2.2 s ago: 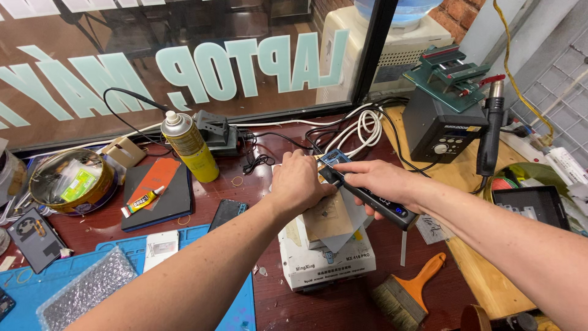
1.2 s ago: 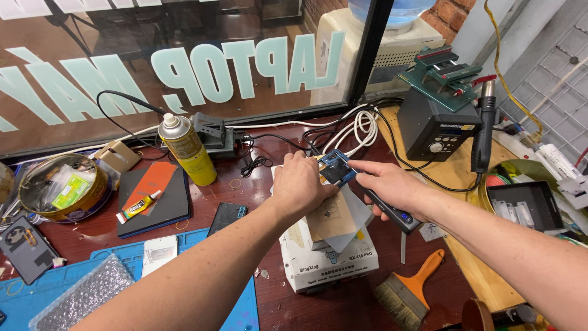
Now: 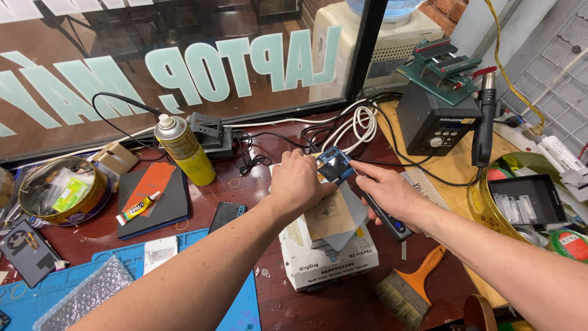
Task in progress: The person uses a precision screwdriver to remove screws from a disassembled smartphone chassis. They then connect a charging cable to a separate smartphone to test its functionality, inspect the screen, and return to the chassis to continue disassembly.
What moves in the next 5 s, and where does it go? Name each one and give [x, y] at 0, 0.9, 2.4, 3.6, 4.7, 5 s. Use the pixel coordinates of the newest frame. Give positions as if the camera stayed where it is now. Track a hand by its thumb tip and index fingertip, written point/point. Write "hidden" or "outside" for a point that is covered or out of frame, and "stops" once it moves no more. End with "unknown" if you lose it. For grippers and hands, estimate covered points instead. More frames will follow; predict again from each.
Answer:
black electric precision screwdriver: [382, 211] [379, 206] [384, 210] [385, 217] [386, 200] [394, 196]
left hand: [333, 190]/[311, 173] [334, 191]/[312, 171] [331, 190]/[306, 159] stops
right hand: [356, 178]/[348, 162] [354, 175]/[346, 159] [357, 178]/[349, 160] [355, 184]/[347, 165] [355, 171]/[345, 157] [363, 166]/[357, 150]

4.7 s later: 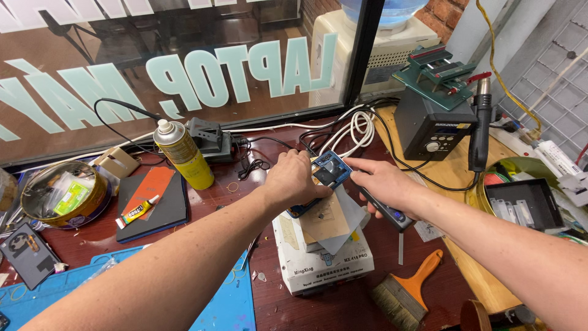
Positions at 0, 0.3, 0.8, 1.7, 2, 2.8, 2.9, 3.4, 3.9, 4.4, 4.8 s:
black electric precision screwdriver: [382, 204] [390, 200] [383, 193] [369, 164] [368, 175] [346, 181] [349, 178] [334, 186] [320, 193] [302, 198] [296, 199]
left hand: [328, 196]/[303, 164] [328, 195]/[302, 166] [313, 153]/[301, 134] [285, 170]/[280, 171] [273, 177]/[274, 171] [268, 134]/[260, 131] [272, 126]/[266, 124] [277, 123]/[280, 123] [272, 128]/[282, 127] [267, 127]/[271, 125] [263, 125]/[266, 125]
right hand: [351, 175]/[342, 161] [360, 170]/[354, 155] [350, 165]/[341, 157] [332, 177]/[311, 163] [325, 178]/[311, 173] [290, 146]/[305, 164] [290, 144]/[310, 157] [301, 143]/[319, 140] [302, 147]/[292, 173] [289, 155]/[283, 176] [278, 165]/[273, 178]

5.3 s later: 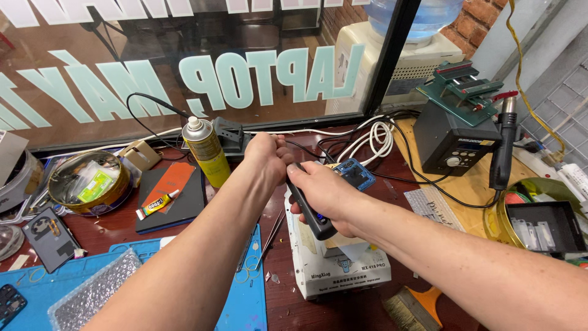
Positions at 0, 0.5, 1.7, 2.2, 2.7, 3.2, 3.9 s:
black electric precision screwdriver: [308, 202] [297, 203] [327, 226] [308, 228] [303, 232] [310, 230] [304, 235]
left hand: [277, 139]/[277, 137] [274, 131]/[276, 136] [284, 152]/[289, 153] [280, 153]/[282, 149] [283, 159]/[286, 158] [287, 153]/[295, 151] [282, 153]/[288, 155]
right hand: [290, 169]/[287, 182] [280, 170]/[277, 182] [312, 186]/[306, 206] [297, 186]/[289, 207] [295, 192]/[289, 211] [300, 190]/[295, 205] [294, 194]/[285, 209]

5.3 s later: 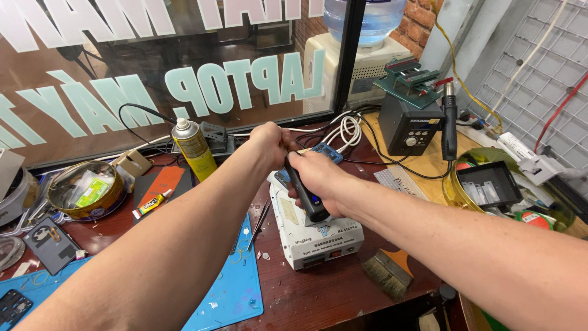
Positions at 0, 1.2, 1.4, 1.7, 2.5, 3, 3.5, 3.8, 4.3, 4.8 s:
black electric precision screwdriver: [305, 188] [292, 200] [278, 204] [258, 210] [209, 212] [224, 203] [205, 201] stops
blue smartphone chassis with orange flex cable: [320, 156] [320, 156] [320, 156] [320, 156] [320, 156] [320, 156] [320, 156] [304, 172] [308, 170] [309, 170]
left hand: [279, 131]/[285, 131] [257, 146]/[261, 140] [252, 147]/[256, 145] [245, 150]/[251, 145] [228, 208]/[226, 187] [223, 212]/[227, 197] [257, 188]/[256, 180] [290, 187]/[286, 172] [308, 200]/[287, 177] [312, 203]/[288, 182]
right hand: [291, 156]/[290, 170] [283, 165]/[275, 187] [269, 168]/[267, 194] [252, 176]/[250, 202] [266, 227]/[267, 234] [275, 258]/[276, 259] [292, 173]/[290, 165] [309, 179]/[310, 159] [320, 173]/[321, 155] [321, 174]/[324, 153]

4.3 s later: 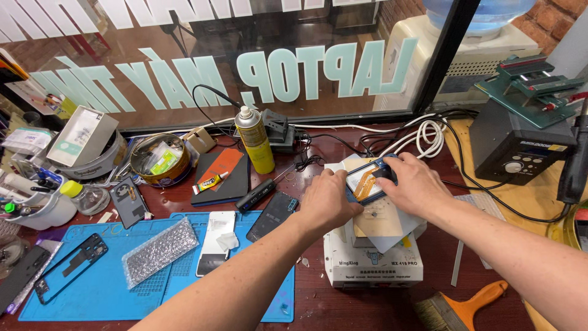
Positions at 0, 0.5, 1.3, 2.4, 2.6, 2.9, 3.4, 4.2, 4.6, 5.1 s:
blue smartphone chassis with orange flex cable: [367, 182] [369, 182] [372, 183] [371, 182] [373, 182] [376, 183] [377, 182] [366, 159] [373, 158] [353, 168]
left hand: [361, 213]/[343, 181] [365, 216]/[343, 186] [366, 218]/[346, 186] [366, 216]/[348, 185] [365, 214]/[348, 185] [356, 187]/[344, 181] [357, 177]/[357, 181] [358, 183]/[363, 171] [365, 183]/[368, 174] [344, 170]/[351, 172]
right hand: [380, 183]/[386, 162] [382, 184]/[390, 161] [381, 211]/[400, 158] [382, 210]/[400, 163] [385, 210]/[403, 164] [406, 185]/[429, 163] [397, 213]/[414, 206] [393, 209]/[416, 208] [399, 171]/[388, 163] [378, 163]/[370, 172]

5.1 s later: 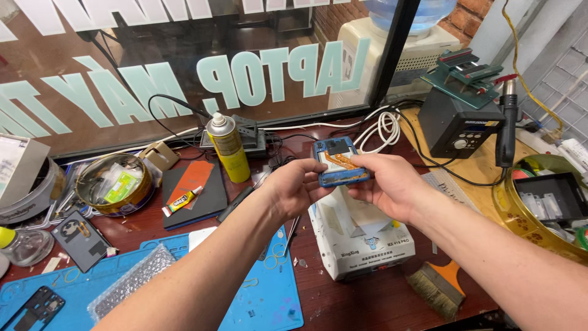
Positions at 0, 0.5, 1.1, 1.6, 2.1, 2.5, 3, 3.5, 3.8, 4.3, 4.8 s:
blue smartphone chassis with orange flex cable: [340, 162] [292, 164] [193, 173] [116, 185] [24, 217] outside outside outside outside outside outside
left hand: [323, 166]/[329, 167] [273, 162]/[275, 167] [176, 175]/[188, 169] [94, 167]/[113, 172] [0, 198]/[28, 200] outside outside outside outside outside outside
right hand: [356, 155]/[349, 164] [300, 148]/[301, 159] [208, 172]/[198, 176] [112, 180]/[116, 169] [14, 213]/[22, 200] outside outside outside outside outside outside

